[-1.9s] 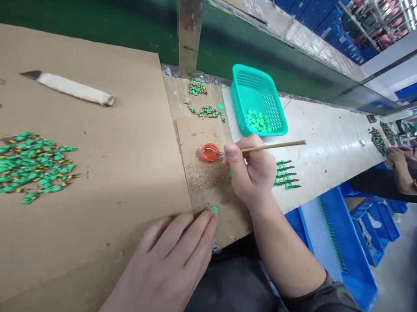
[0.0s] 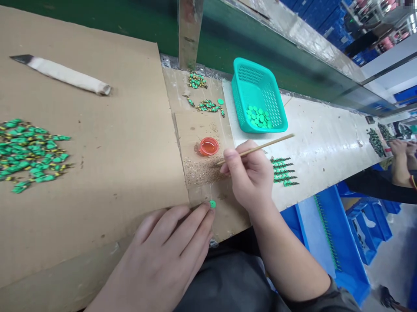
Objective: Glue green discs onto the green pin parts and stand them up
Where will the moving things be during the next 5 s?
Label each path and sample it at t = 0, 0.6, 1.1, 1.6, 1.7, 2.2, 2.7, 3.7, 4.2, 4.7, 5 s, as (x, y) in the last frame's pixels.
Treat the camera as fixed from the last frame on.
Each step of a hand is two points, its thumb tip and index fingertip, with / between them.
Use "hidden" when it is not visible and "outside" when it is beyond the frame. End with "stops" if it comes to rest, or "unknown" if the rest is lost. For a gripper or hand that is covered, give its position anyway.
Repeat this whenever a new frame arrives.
thin wooden glue applicator: (255, 149) (252, 156) (258, 188) (264, 209) (278, 213) (280, 226) (280, 226) (279, 231) (282, 218) (280, 209) (287, 151)
left hand: (199, 236)/(211, 223) (199, 236)/(210, 222) (202, 238)/(211, 222) (206, 236)/(212, 217) (206, 236)/(212, 216) (203, 243)/(212, 224) (198, 249)/(217, 225) (196, 248)/(215, 225) unknown
right hand: (228, 149)/(230, 168) (224, 157)/(224, 169) (229, 184)/(228, 184) (233, 195)/(232, 196) (234, 201)/(238, 202) (223, 208)/(224, 217) (222, 207)/(222, 221) (219, 208)/(221, 222) (222, 206)/(226, 219) (225, 203)/(228, 214) (228, 154)/(232, 171)

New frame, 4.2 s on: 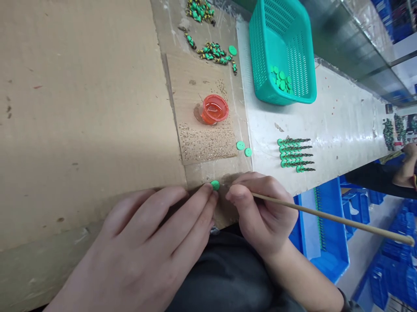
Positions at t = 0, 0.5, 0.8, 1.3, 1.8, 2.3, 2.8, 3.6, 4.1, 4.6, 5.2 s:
thin wooden glue applicator: (316, 212) (314, 200) (352, 110) (282, 65) (294, 65) (271, 138) (272, 141) (303, 212) (307, 207) (321, 197) (257, 229)
small green disc: (214, 186) (213, 186) (213, 187) (212, 186) (213, 185) (212, 184) (213, 184) (215, 183) (215, 182) (214, 181) (204, 190)
right hand: (229, 189)/(232, 206) (232, 186)/(235, 200) (245, 115)/(248, 143) (215, 76)/(227, 112) (218, 73)/(232, 113) (218, 136)/(227, 160) (222, 137)/(230, 162) (226, 192)/(230, 209) (229, 190)/(232, 205) (268, 181)/(260, 196) (231, 202)/(216, 211)

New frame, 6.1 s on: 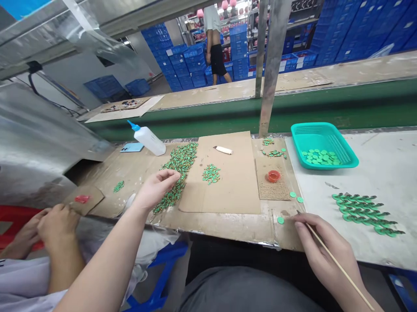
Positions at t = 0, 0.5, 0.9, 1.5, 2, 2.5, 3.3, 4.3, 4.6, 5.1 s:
thin wooden glue applicator: (332, 259) (337, 239) (353, 266) (316, 236) (319, 211) (325, 210) (317, 215) (317, 212) (312, 215) (302, 219)
green and gold pin part: (177, 176) (272, 213) (288, 236) (273, 212) (285, 211) stops
left hand: (184, 169)/(180, 178) (273, 211)/(259, 211) (284, 231)/(279, 234) (277, 208)/(263, 212) (283, 210)/(284, 214) (282, 211)/(284, 214) (281, 215)/(286, 217) (281, 215)/(285, 218) stops
right hand: (296, 223)/(292, 223) (271, 220)/(282, 219) (289, 238)/(298, 239) (321, 222)/(306, 201) (315, 213)/(308, 207) (313, 214)/(304, 215) (298, 215)/(298, 224) (296, 210)/(295, 222) (294, 213)/(293, 224) (289, 215)/(287, 224)

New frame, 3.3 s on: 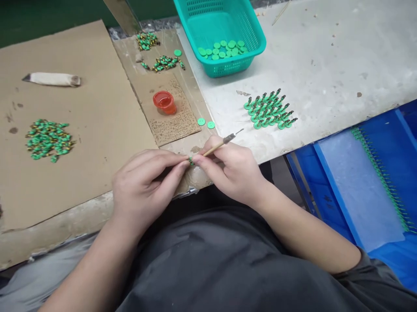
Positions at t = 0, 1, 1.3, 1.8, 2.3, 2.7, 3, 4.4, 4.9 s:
thin wooden glue applicator: (218, 146) (218, 141) (213, 149) (203, 159) (210, 118) (213, 125) (202, 130) (242, 141) (240, 143)
small green disc: (192, 161) (192, 161) (191, 161) (190, 160) (189, 160) (190, 160) (187, 162) (192, 183) (201, 193)
green and gold pin part: (190, 160) (188, 161) (188, 160) (187, 160) (185, 159) (186, 160) (186, 161) (178, 173) (183, 193)
left hand: (184, 164)/(189, 164) (183, 165)/(187, 167) (183, 163)/(186, 166) (182, 165)/(185, 168) (182, 164)/(187, 164) (186, 162)/(185, 162) (184, 162)/(184, 164) (179, 162)/(182, 173) (187, 172)/(179, 197)
right hand: (193, 158)/(199, 168) (188, 153)/(197, 166) (187, 158)/(194, 170) (179, 164)/(188, 174) (188, 141)/(197, 155) (190, 147)/(194, 159) (179, 154)/(189, 166) (218, 150)/(221, 159) (217, 151)/(219, 163)

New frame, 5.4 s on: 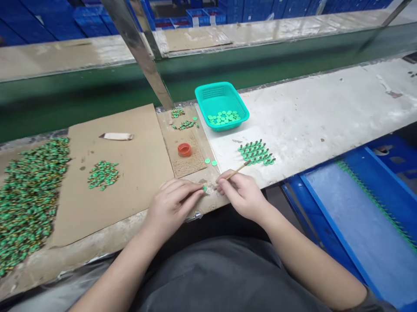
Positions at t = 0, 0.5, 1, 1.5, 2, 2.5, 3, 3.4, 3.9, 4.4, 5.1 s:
thin wooden glue applicator: (233, 174) (221, 172) (219, 175) (227, 179) (222, 182) (258, 198) (301, 207) (301, 207) (301, 205) (276, 217) (229, 172)
small green disc: (205, 189) (206, 192) (206, 192) (206, 190) (205, 192) (235, 178) (260, 166) (264, 165) hidden hidden hidden
green and gold pin part: (203, 188) (204, 190) (205, 191) (205, 190) (204, 192) (233, 178) (258, 165) (262, 165) hidden hidden hidden
small green disc: (214, 163) (214, 163) (214, 163) (214, 163) (214, 163) (214, 163) (214, 163) (214, 163) hidden hidden (190, 193)
left hand: (202, 193)/(203, 191) (201, 190)/(203, 193) (201, 191)/(202, 196) (201, 192)/(202, 195) (202, 191)/(201, 197) (207, 188)/(201, 190) (261, 167)/(258, 167) (263, 178)/(260, 171) (218, 164)/(219, 164) (197, 193)/(204, 193) (181, 213)/(194, 202)
right hand: (218, 182)/(218, 187) (205, 186)/(210, 194) (203, 187)/(206, 194) (206, 189)/(212, 197) (204, 190)/(209, 197) (234, 198)/(234, 205) (283, 204)/(281, 213) (284, 204)/(281, 213) (286, 206)/(279, 215) (277, 218)/(257, 210) (211, 180)/(212, 185)

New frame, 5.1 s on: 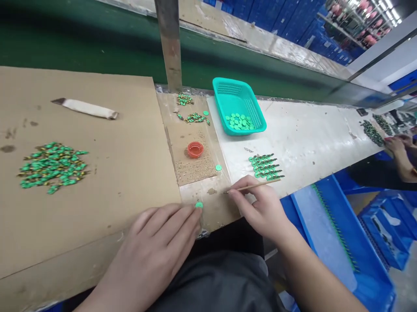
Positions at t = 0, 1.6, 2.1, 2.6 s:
thin wooden glue applicator: (253, 185) (219, 137) (239, 184) (239, 204)
right hand: (231, 192)/(231, 198) (190, 141)/(200, 156) (203, 181)/(206, 191) (203, 198)/(207, 209)

